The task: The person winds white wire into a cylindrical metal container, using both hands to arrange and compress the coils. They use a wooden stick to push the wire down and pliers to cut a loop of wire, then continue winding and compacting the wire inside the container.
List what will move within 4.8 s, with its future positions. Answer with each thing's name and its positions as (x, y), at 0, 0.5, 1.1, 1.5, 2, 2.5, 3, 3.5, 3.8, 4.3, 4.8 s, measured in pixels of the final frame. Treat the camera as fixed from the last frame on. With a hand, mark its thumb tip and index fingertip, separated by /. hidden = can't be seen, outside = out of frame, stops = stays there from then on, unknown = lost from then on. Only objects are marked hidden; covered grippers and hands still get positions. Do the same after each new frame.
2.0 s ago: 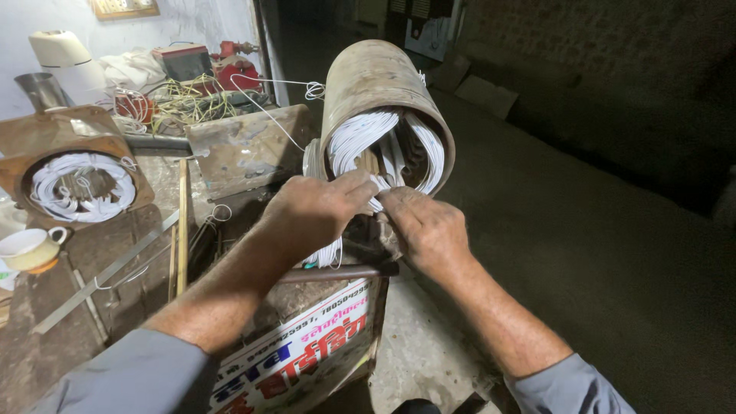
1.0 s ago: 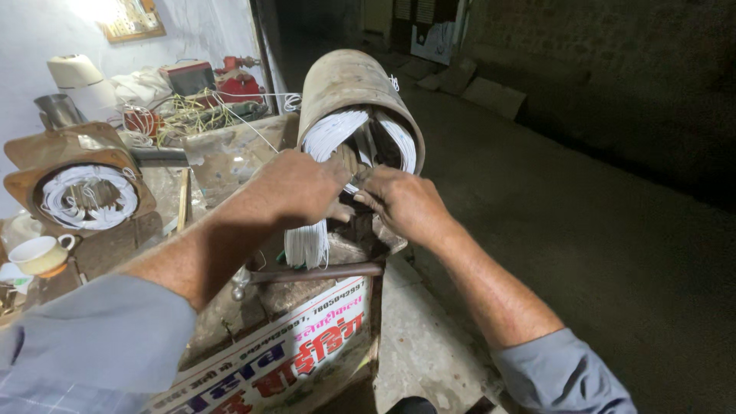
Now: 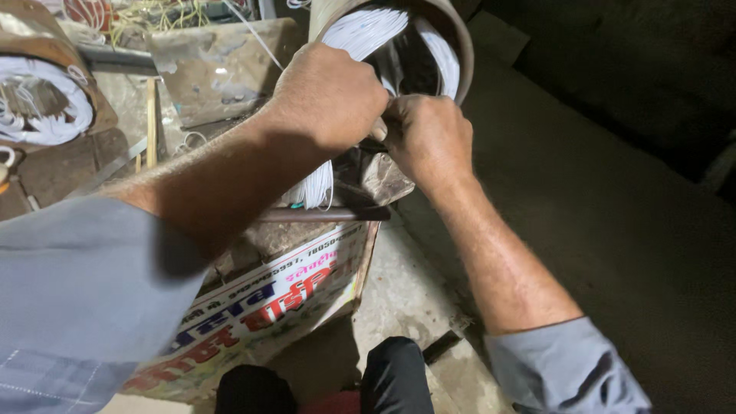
white wire coils: (385, 80) (383, 87) (392, 75) (390, 83) (387, 94) (388, 99) (387, 91) (381, 88) (383, 98) stops
left hand: (368, 126)/(350, 110) (369, 138)/(347, 119) (376, 104)/(370, 101) (370, 108)/(366, 106) (368, 155)/(356, 124) (382, 142)/(374, 106) (378, 97)/(305, 71) (359, 99)/(313, 65) (365, 97)/(308, 72) (325, 161)/(273, 121) (335, 139)/(307, 115)
right hand: (365, 124)/(380, 112) (362, 127)/(370, 110) (385, 138)/(382, 105) (371, 129)/(367, 100) (377, 129)/(374, 118) (366, 141)/(368, 113) (376, 133)/(384, 128) (368, 131)/(374, 123) (377, 217)/(382, 185) (412, 330)/(415, 321) (369, 371)/(371, 356)

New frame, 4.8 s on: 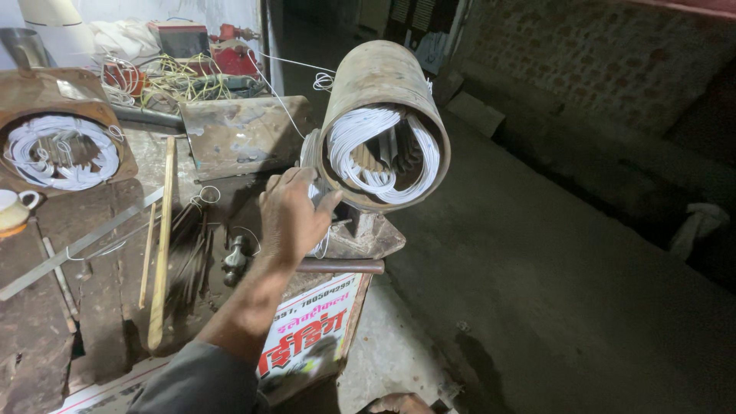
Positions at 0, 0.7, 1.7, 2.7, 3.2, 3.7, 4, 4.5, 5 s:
cylindrical metal stator housing: (382, 120) (370, 121) (391, 123) (397, 130) stops
white wire coils: (382, 161) (322, 146) (419, 166) (403, 177) stops
left hand: (338, 193)/(315, 172) (306, 155)/(286, 140) (252, 260)/(251, 243) (420, 219)/(419, 212) (408, 227)/(409, 220) (404, 233)/(405, 229) (397, 241)/(395, 236) (391, 245)/(400, 233) (406, 245)/(401, 236)
right hand: outside/(360, 412) (408, 302)/(410, 293) (366, 244)/(408, 192) (422, 222)/(424, 218) (416, 227)/(418, 225) (447, 216)/(451, 217) (430, 167)/(431, 160) (419, 241)/(423, 235) (413, 251)/(409, 219)

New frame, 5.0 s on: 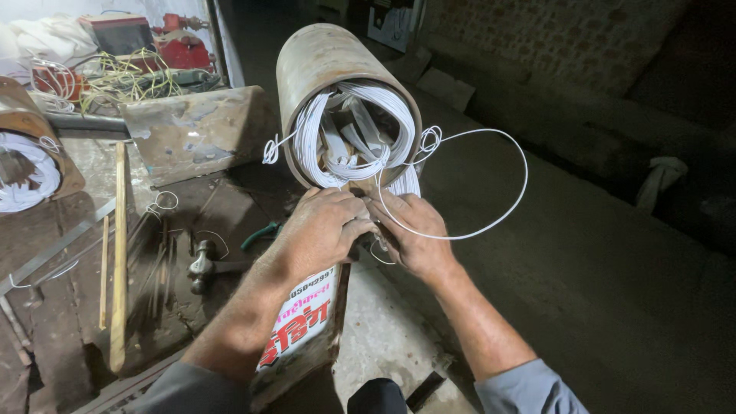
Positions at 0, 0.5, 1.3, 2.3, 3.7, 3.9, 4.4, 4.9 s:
left hand: (369, 226)/(364, 217) (366, 220)/(361, 216) (359, 217)/(356, 206) (366, 226)/(373, 170) (353, 244)/(358, 232) (353, 249)/(352, 235) (339, 232)/(348, 220) (333, 209)/(350, 222)
right hand: (379, 231)/(370, 198) (376, 225)/(372, 203) (372, 217)/(372, 211) (373, 223)/(373, 208) (421, 156)/(399, 164) (376, 208)/(377, 205) (361, 269)/(366, 266) (348, 215)/(340, 223)

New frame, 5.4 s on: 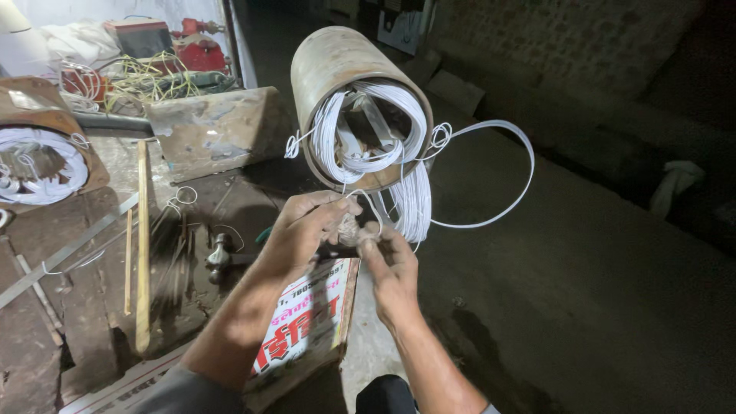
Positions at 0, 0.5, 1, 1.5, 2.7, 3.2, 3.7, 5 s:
left hand: (346, 202)/(359, 212) (361, 214)/(373, 219) (350, 197)/(366, 212) (352, 191)/(370, 205) (343, 195)/(350, 213) (363, 196)/(359, 146) (369, 193)/(367, 172) (369, 185)/(364, 178)
right hand: (365, 237)/(371, 220) (340, 272)/(343, 274) (356, 227)/(357, 221) (369, 200)/(375, 203) (359, 199)/(349, 197) (370, 230)/(388, 198) (397, 184)/(391, 155) (398, 175)/(397, 161)

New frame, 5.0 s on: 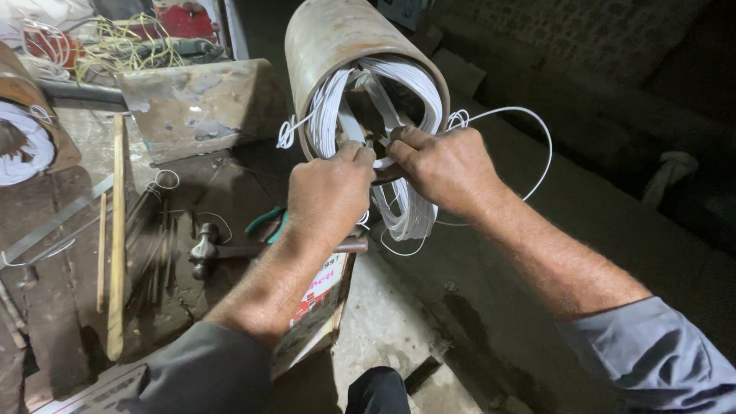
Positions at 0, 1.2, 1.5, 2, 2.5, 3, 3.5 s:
left hand: (368, 174)/(362, 166) (363, 172)/(363, 161) (359, 172)/(363, 161) (367, 166)/(361, 150) (374, 161)/(361, 120) (367, 170)/(360, 132) (371, 169)/(366, 126)

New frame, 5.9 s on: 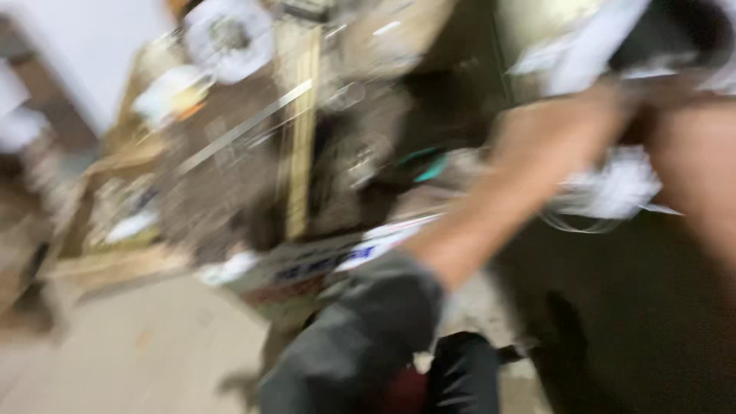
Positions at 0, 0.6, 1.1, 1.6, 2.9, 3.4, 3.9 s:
white wire coils: (627, 63) (633, 73) (640, 68) (644, 64) (639, 61) (675, 66) (675, 66)
left hand: (627, 144)/(639, 92) (612, 129)/(594, 99) (607, 123)/(587, 101) (597, 129)/(598, 93) (597, 184)/(606, 112) (601, 189)/(608, 114) (356, 213)/(350, 211)
right hand: (671, 119)/(671, 102) (642, 125)/(653, 104) (624, 124)/(640, 99) (635, 122)/(634, 87) (637, 87)/(671, 81) (653, 110)/(718, 89) (510, 218)/(516, 218)

